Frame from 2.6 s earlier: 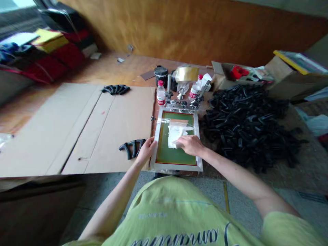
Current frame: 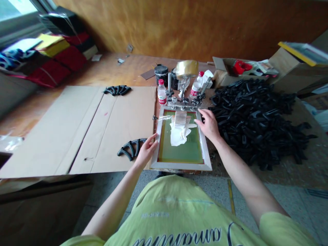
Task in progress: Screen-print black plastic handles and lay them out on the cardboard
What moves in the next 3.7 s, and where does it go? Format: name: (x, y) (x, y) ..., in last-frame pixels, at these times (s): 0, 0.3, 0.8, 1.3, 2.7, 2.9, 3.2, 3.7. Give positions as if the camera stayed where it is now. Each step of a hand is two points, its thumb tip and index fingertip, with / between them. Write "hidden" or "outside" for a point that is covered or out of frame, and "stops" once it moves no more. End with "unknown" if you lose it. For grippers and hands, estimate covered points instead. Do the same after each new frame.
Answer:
yellow-edged screen printing frame: (181, 138) (180, 138) (180, 137) (182, 136) (204, 92) stops
small wooden squeegee: (180, 118) (178, 129) (178, 142) (184, 112) stops
black plastic handle: hidden hidden hidden hidden (214, 135) (214, 135) (213, 130) (181, 138)
right hand: (197, 119)/(198, 111) (181, 133)/(180, 132) (183, 142)/(179, 142) (195, 109)/(198, 99) (215, 134)/(211, 136) (216, 134)/(212, 135) (214, 130)/(210, 128) (184, 140)/(179, 137)

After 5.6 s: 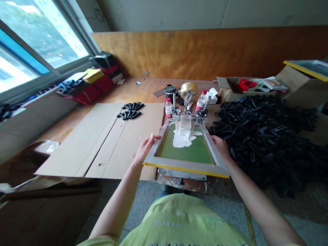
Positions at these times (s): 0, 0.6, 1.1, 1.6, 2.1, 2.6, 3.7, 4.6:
yellow-edged screen printing frame: (184, 145) (183, 150) (184, 150) (193, 122) (184, 111) (184, 111) (184, 150) (183, 150)
small wooden squeegee: (186, 123) (181, 150) (181, 158) (184, 112) (184, 112) (184, 112) (184, 112) (177, 152)
black plastic handle: hidden hidden hidden (186, 152) (170, 157) (147, 154) (144, 155) (144, 155)
left hand: (154, 136)/(161, 138) (164, 156)/(162, 149) (164, 155)/(162, 149) (146, 119)/(160, 120) (174, 155)/(178, 161) (151, 157)/(147, 163) (155, 146)/(161, 147) (163, 156)/(163, 153)

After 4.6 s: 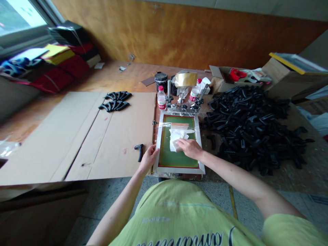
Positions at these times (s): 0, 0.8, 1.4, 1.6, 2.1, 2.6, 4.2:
yellow-edged screen printing frame: (180, 142) (192, 109) (196, 99) (196, 99) (196, 99) (183, 141) (186, 129)
small wooden squeegee: (178, 144) (187, 115) stops
black plastic handle: hidden (182, 143) (157, 146) (129, 152) (137, 154) stops
black plastic handle: (212, 141) (212, 141) (212, 141) (211, 138) (179, 143) hidden hidden
left hand: (159, 149)/(158, 147) (145, 108)/(154, 108) (158, 147)/(160, 151) (136, 151)/(136, 156) (146, 120)/(149, 125) (151, 137)/(157, 138) (144, 122)/(154, 124)
right hand: (183, 146)/(179, 146) (192, 134)/(195, 134) (186, 144)/(186, 144) (210, 139)/(212, 134) (182, 144)/(178, 142) (203, 131)/(198, 133) (204, 113)/(205, 111)

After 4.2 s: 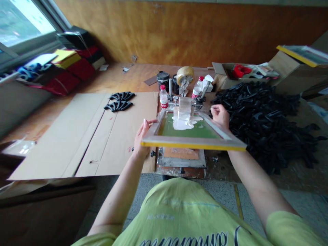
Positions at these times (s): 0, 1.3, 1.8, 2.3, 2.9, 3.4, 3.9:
yellow-edged screen printing frame: (188, 128) (185, 97) (188, 96) (181, 140) (182, 141) (181, 141) (190, 122)
small wooden squeegee: (184, 108) (184, 108) (184, 108) (184, 108) (181, 149) (183, 140) (184, 106)
black plastic handle: hidden (234, 140) (183, 143) hidden hidden hidden (128, 156)
right hand: (206, 111)/(206, 109) (231, 140)/(234, 141) (188, 144)/(183, 141) (208, 128)/(205, 126) (185, 148)/(183, 150) (180, 144)/(179, 141) (201, 125)/(202, 127)

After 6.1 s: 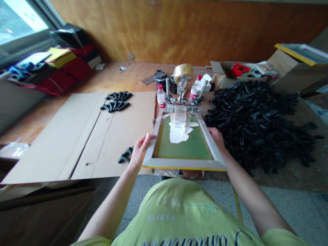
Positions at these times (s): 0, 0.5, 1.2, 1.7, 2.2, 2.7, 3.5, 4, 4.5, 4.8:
yellow-edged screen printing frame: (182, 139) (180, 140) (180, 141) (188, 123) (200, 100) stops
small wooden squeegee: (180, 115) (177, 133) (181, 142) (183, 96) stops
black plastic handle: (143, 150) (143, 150) (143, 150) (143, 150) (143, 150) (143, 150) (145, 150) (143, 147) (123, 122) (123, 117)
black plastic handle: (137, 153) (137, 153) (137, 153) (137, 153) (137, 153) (137, 153) (138, 151) (137, 148) (117, 121) (117, 115)
black plastic handle: (130, 152) (130, 152) (130, 152) (130, 152) (130, 152) (130, 152) (132, 153) (129, 150) (109, 120) (111, 114)
black plastic handle: (124, 159) (124, 159) (124, 159) (124, 159) (124, 159) (124, 159) (126, 157) (123, 154) (103, 121) (105, 115)
black plastic handle: hidden hidden hidden (183, 142) (169, 146) (120, 167) (119, 163) (118, 161) (99, 125) (100, 118)
black plastic handle: hidden hidden hidden hidden hidden (219, 156) (180, 142) stops
left hand: (149, 135)/(155, 136) (159, 150)/(156, 144) (159, 149)/(157, 144) (141, 113)/(152, 114) (172, 147)/(175, 150) (125, 161)/(131, 167) (138, 160)/(131, 157) (143, 154)/(136, 152) (121, 128)/(117, 124) (121, 122)/(117, 118)

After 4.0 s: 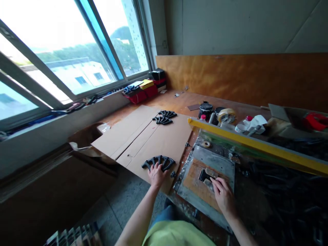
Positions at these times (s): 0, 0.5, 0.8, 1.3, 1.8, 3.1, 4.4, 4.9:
yellow-edged screen printing frame: (254, 149) (254, 149) (254, 149) (254, 149) (214, 172) (208, 176) (226, 136) (226, 136)
small wooden squeegee: (225, 133) (225, 133) (225, 133) (225, 133) (225, 133) (209, 185) hidden hidden
black plastic handle: (170, 163) (163, 135) (164, 130) stops
black plastic handle: (165, 162) (160, 133) (161, 128) stops
black plastic handle: (159, 161) (156, 131) (158, 126) stops
black plastic handle: (154, 162) (151, 129) (154, 125) stops
black plastic handle: (147, 165) (147, 130) (150, 126) stops
black plastic handle: (206, 176) (206, 178) (207, 178) hidden hidden hidden (204, 172) (166, 162)
left hand: (167, 170)/(162, 165) (160, 139)/(158, 135) (161, 134)/(159, 130) (176, 130)/(176, 128) (185, 151)/(189, 154) (185, 175)/(185, 169) (201, 171)/(203, 177) (171, 170)/(166, 172)
right hand: (214, 184)/(209, 179) (212, 184)/(210, 180) (212, 183)/(211, 181) (197, 181)/(198, 168) (242, 179)/(237, 176) (208, 186)/(207, 187) (206, 178)/(208, 180) (269, 209)/(265, 208)

